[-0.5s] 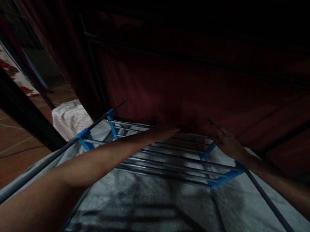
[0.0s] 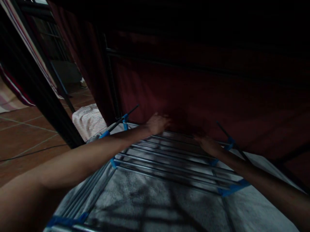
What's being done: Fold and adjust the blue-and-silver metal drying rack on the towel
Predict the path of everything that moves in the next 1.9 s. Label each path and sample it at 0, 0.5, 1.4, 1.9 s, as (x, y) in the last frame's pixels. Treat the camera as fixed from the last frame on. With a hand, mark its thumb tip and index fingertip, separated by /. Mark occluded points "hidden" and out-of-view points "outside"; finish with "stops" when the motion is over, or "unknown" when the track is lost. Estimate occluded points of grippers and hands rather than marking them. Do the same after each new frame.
thin silver metal rod: (182, 135) (174, 133) (179, 134) (178, 135)
left hand: (169, 124)/(170, 123) (131, 124)/(130, 121) (132, 127)/(134, 114) (130, 127)/(129, 122)
right hand: (197, 139)/(189, 135) (199, 140)/(189, 136) (148, 131)/(145, 127) (132, 127)/(130, 127)

